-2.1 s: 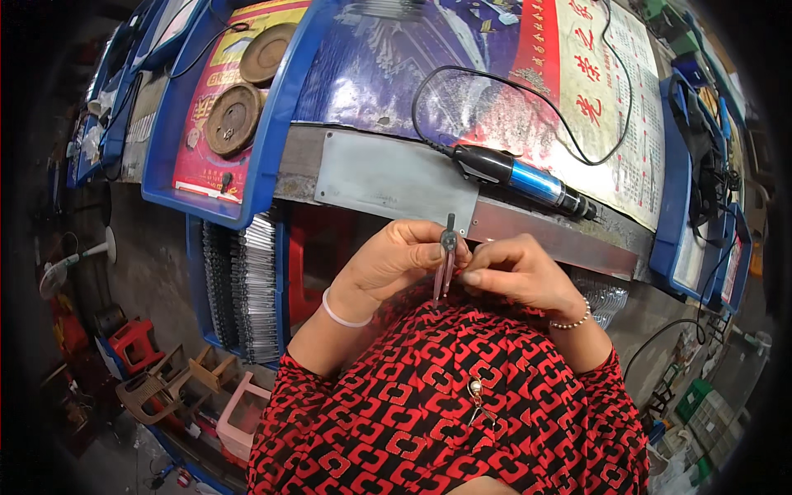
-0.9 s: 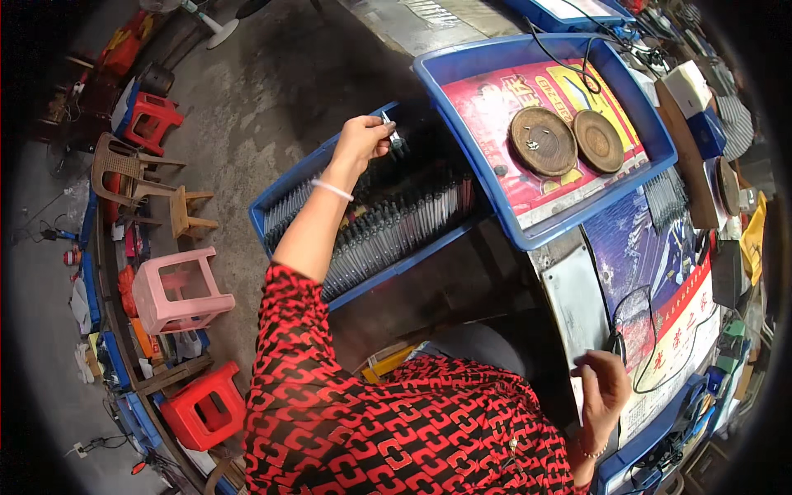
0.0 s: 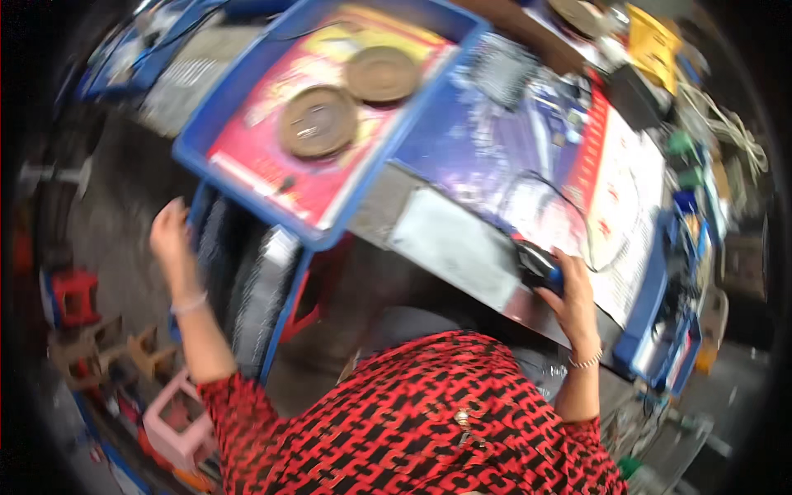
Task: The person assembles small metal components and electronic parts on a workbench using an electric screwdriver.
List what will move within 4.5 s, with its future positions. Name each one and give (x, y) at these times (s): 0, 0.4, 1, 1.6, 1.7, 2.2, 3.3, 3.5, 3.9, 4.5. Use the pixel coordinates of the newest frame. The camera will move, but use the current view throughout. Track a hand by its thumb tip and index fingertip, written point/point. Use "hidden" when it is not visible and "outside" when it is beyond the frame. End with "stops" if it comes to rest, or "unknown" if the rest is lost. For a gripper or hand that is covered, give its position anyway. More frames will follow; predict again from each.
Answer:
blue and black electric screwdriver: (542, 266) (581, 292) (629, 348) (621, 337) (621, 339) (661, 335) (653, 203) (663, 214) (682, 284) (689, 337)
metal drawing compass: hidden hidden hidden hidden hidden (585, 184) (528, 283) (531, 272) (550, 252) (539, 263)
left hand: (178, 203)/(180, 202) (282, 254)/(285, 237) (516, 62)/(524, 59) (513, 55)/(514, 52) (522, 49)/(524, 45) (595, 157)/(586, 141) (531, 263)/(528, 270) (534, 254)/(534, 262) (550, 228)/(562, 246) (537, 239)/(547, 258)
right hand: (543, 291)/(559, 252) (565, 317)/(591, 271) (624, 371)/(614, 326) (612, 359)/(604, 319) (612, 361)/(603, 321) (657, 342)/(655, 305) (636, 176)/(651, 172) (654, 190)/(667, 184) (698, 294)/(705, 250) (694, 361)/(712, 309)

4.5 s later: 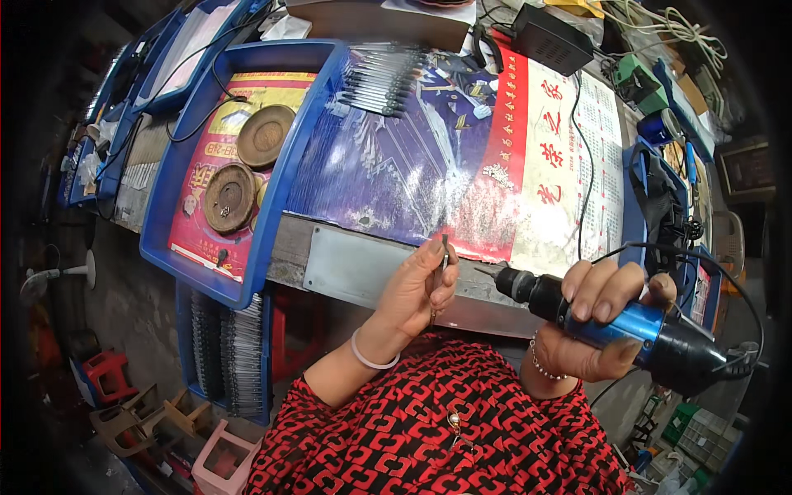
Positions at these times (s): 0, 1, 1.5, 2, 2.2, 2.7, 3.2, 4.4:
blue and black electric screwdriver: (625, 325) (626, 359) (621, 365) (610, 368) (615, 369) (547, 283) (555, 286) (541, 323)
metal drawing compass: (442, 266) (453, 286) (460, 295) (461, 300) (457, 297) (424, 306) (437, 288) (403, 289)
left hand: (432, 242)/(451, 257) (443, 259)/(464, 279) (448, 265)/(468, 285) (449, 280)/(468, 296) (443, 277)/(466, 293) (405, 284)/(434, 295) (427, 267)/(448, 278) (402, 277)/(409, 281)
right hand: (637, 360)/(669, 269) (622, 415)/(674, 329) (608, 422)/(669, 334) (598, 427)/(658, 339) (605, 421)/(664, 338) (514, 273)/(557, 233) (535, 280)/(579, 236) (548, 356)/(603, 266)

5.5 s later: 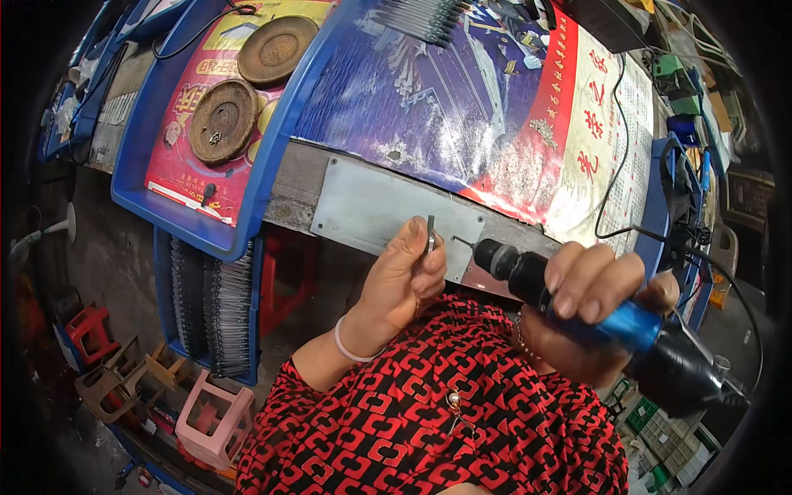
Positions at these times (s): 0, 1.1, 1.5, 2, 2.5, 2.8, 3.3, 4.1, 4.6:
blue and black electric screwdriver: (613, 319) (621, 400) (623, 390) (619, 390) (591, 361) (581, 344) (511, 280) (563, 356) (563, 357)
metal drawing compass: (429, 245) (455, 268) (469, 291) (487, 309) (463, 300) (464, 300) (473, 293) (479, 292) (480, 292)
left hand: (410, 221)/(429, 239) (433, 244)/(463, 268) (443, 273)/(478, 294) (482, 307)/(483, 314) (467, 303)/(466, 299) (470, 296)/(471, 292) (477, 291)/(479, 306) (484, 297)/(490, 308) (486, 299)/(489, 313)
right hand: (615, 370)/(675, 279) (609, 451)/(682, 394) (601, 431)/(665, 374) (598, 419)/(650, 369) (549, 362)/(595, 329) (534, 344)/(571, 308) (495, 304)/(501, 272) (546, 400)/(590, 346) (543, 395)/(582, 353)

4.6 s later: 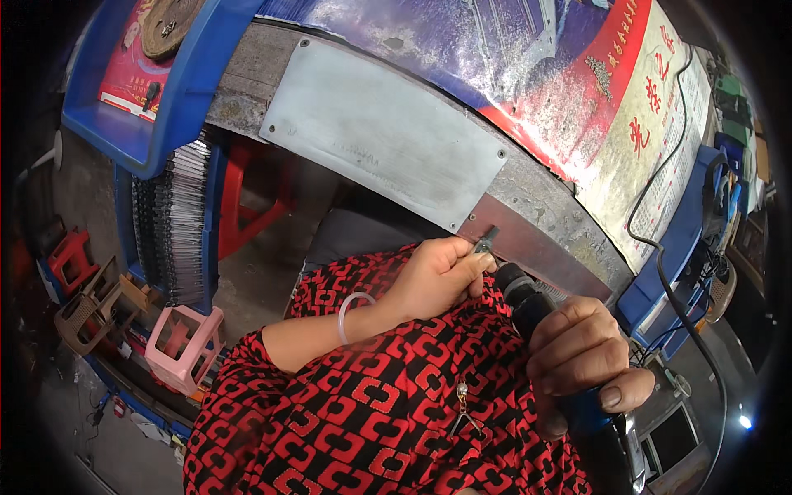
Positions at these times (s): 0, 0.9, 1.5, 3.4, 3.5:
blue and black electric screwdriver: (582, 391) (566, 391) (573, 392) (562, 400) (564, 401)
right hand: (538, 431)/(610, 397) (519, 422)/(583, 390) (523, 439)/(609, 390) (511, 429)/(583, 382) (511, 428)/(584, 382)

